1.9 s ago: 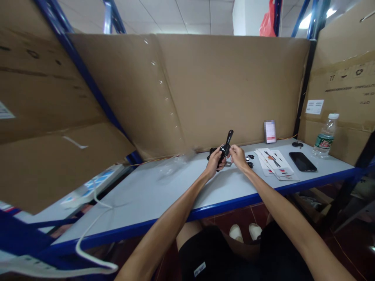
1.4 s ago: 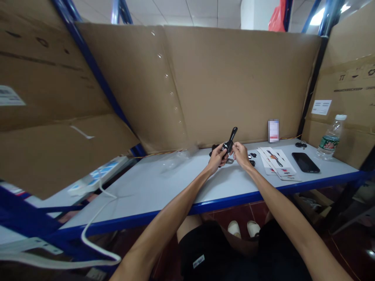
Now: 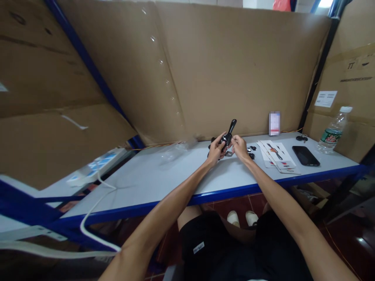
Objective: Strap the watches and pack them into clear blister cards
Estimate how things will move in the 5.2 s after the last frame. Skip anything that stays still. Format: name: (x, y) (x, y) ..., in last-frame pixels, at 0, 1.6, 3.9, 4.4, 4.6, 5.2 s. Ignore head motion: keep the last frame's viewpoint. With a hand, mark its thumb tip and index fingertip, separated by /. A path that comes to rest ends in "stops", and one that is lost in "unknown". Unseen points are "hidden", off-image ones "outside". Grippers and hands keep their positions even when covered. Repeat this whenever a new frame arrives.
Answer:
black wristwatch: (227, 138) (226, 137) (244, 140) stops
left hand: (228, 141)/(226, 132) (227, 141)/(226, 133) (210, 149)/(207, 148) (208, 149)/(204, 148) (206, 151)/(203, 146) (220, 144)/(220, 146)
right hand: (230, 137)/(231, 141) (233, 137)/(232, 139) (256, 143)/(256, 141) (256, 147)/(254, 145) (255, 149)/(254, 147) (252, 147)/(247, 145)

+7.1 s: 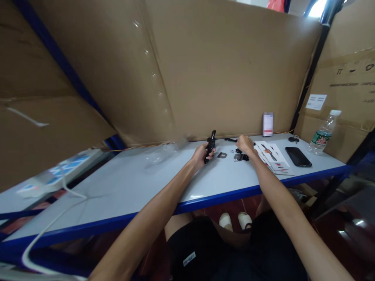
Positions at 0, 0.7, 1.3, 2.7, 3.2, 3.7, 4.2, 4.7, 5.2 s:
small square watch frame: (222, 155) (222, 155) (222, 155) (223, 143) (222, 140) (216, 141) (216, 141) (216, 141) (211, 146)
left hand: (209, 143)/(213, 145) (212, 146)/(214, 145) (205, 143)/(208, 143) (210, 142)/(212, 144) (211, 142)/(212, 145) (214, 140)/(214, 144) (218, 141)/(216, 145) (218, 141)/(215, 145) (212, 148)/(210, 147)
right hand: (238, 144)/(238, 144) (237, 143)/(236, 141) (239, 145)/(237, 143) (223, 142)/(224, 144) (219, 143)/(224, 142) (218, 143)/(221, 144) (219, 142)/(220, 143) (220, 143)/(220, 144) (242, 142)/(241, 143)

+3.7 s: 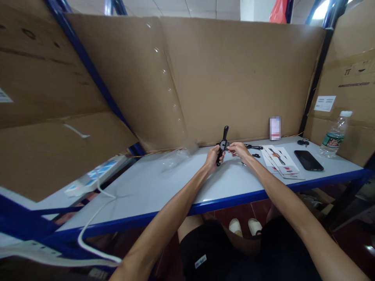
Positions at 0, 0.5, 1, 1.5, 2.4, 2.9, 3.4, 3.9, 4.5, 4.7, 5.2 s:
black watch strap: (223, 145) (224, 145) (224, 146) (220, 151) (222, 150) (224, 150) (226, 153) (226, 152) (226, 151) (227, 151) (228, 147)
left hand: (222, 145)/(223, 148) (226, 146)/(224, 149) (226, 146)/(224, 150) (220, 152)/(218, 151) (221, 152)/(220, 151) (224, 153)/(223, 152) (225, 154)/(226, 154) (225, 150)/(227, 152) (225, 151)/(228, 151) (226, 149)/(229, 151) (229, 148)/(228, 151)
right hand: (226, 148)/(229, 149) (227, 147)/(228, 148) (228, 148)/(228, 149) (250, 146)/(248, 147) (244, 154)/(245, 152) (241, 144)/(239, 142) (229, 150)/(228, 149) (229, 150)/(230, 147) (226, 148)/(230, 149) stops

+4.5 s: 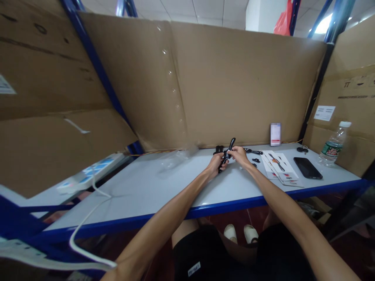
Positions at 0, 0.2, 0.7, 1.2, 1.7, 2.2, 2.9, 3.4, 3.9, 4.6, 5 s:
black watch strap: (226, 155) (227, 154) (228, 151) (226, 147) (224, 148) (228, 151) (228, 159) stops
left hand: (225, 154)/(228, 155) (227, 153)/(229, 155) (230, 152)/(228, 155) (227, 148)/(223, 151) (226, 147)/(223, 151) (227, 152)/(224, 154) (228, 161)/(227, 161) stops
right hand: (226, 152)/(230, 153) (227, 151)/(230, 153) (228, 150)/(230, 150) (238, 140)/(237, 144) (241, 161)/(238, 160) (241, 159)/(237, 158) (227, 154)/(226, 154) (229, 156)/(226, 159) (231, 157)/(226, 159) unknown

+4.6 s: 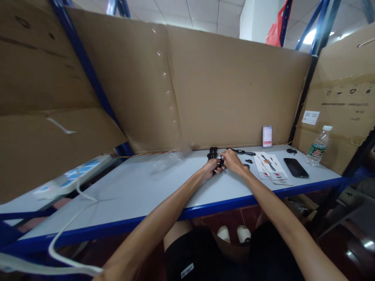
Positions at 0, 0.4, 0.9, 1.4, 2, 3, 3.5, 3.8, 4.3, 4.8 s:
left hand: (222, 162)/(222, 160) (223, 161)/(222, 160) (222, 162)/(223, 161) (222, 163)/(222, 162) (223, 164)/(222, 161) (225, 165)/(223, 163) (224, 161)/(223, 162) (222, 159)/(222, 161) (221, 156)/(222, 161) (222, 154)/(223, 162)

